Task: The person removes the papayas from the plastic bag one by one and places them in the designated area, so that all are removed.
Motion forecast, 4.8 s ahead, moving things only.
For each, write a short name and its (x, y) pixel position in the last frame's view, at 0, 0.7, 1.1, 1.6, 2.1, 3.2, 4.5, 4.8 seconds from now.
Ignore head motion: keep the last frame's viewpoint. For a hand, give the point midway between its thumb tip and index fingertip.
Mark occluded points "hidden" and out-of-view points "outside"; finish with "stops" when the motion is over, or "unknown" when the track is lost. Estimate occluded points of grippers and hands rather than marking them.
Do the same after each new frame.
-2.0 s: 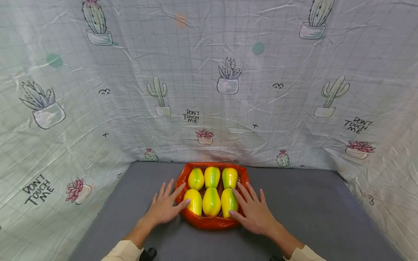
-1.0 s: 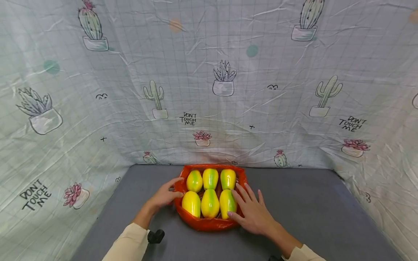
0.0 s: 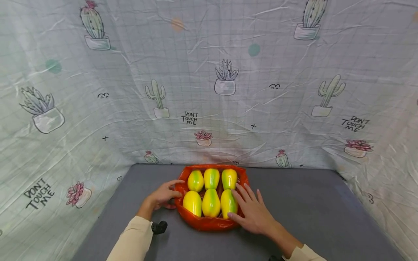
yellow-green papaya: (229, 204) (229, 204) (229, 204) (229, 205) (226, 201) (229, 206) (241, 190) (245, 187)

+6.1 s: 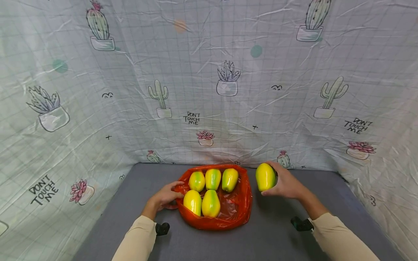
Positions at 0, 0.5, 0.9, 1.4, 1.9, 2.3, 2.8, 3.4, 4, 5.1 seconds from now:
yellow-green papaya: (266, 178) (273, 176) (279, 175) (287, 174) (292, 175) (297, 175) (305, 175) (315, 176) (318, 178) (317, 181)
right hand: (262, 178) (270, 176) (276, 174) (284, 174) (289, 175) (294, 174) (302, 175) (312, 176) (316, 177) (316, 181)

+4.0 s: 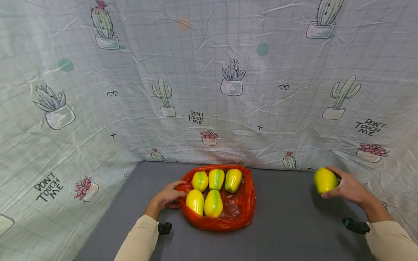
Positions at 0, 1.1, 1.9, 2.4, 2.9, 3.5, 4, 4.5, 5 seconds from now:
yellow-green papaya: (326, 182) (324, 185) (319, 186) (318, 188) (318, 189) (318, 190) (316, 189) (316, 191) (315, 194)
right hand: (323, 181) (323, 184) (318, 186) stops

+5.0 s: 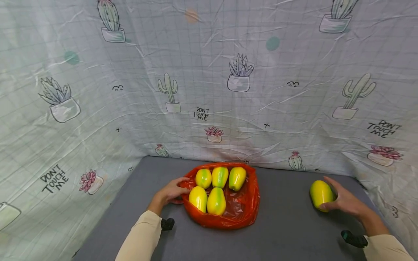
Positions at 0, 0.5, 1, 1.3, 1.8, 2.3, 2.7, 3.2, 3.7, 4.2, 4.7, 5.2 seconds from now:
right hand: (322, 190) (320, 186) (310, 185) (301, 185) (288, 188) (278, 192) (266, 193) (256, 196) (242, 201) (230, 203) (219, 200) (216, 201)

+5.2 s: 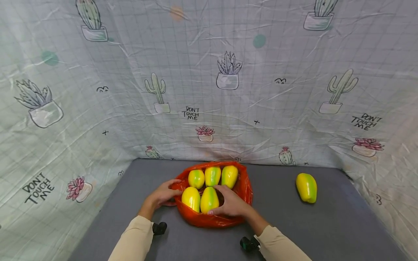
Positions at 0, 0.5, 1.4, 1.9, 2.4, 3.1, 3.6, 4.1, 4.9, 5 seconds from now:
yellow-green papaya: (210, 201) (210, 202) (210, 203) (216, 200) (224, 195) (242, 188) (250, 184) (257, 179) (271, 174) (272, 173)
right hand: (209, 199) (209, 201) (211, 202) (215, 197) (222, 192) (241, 185) (249, 182) (256, 177) (270, 171) (271, 170)

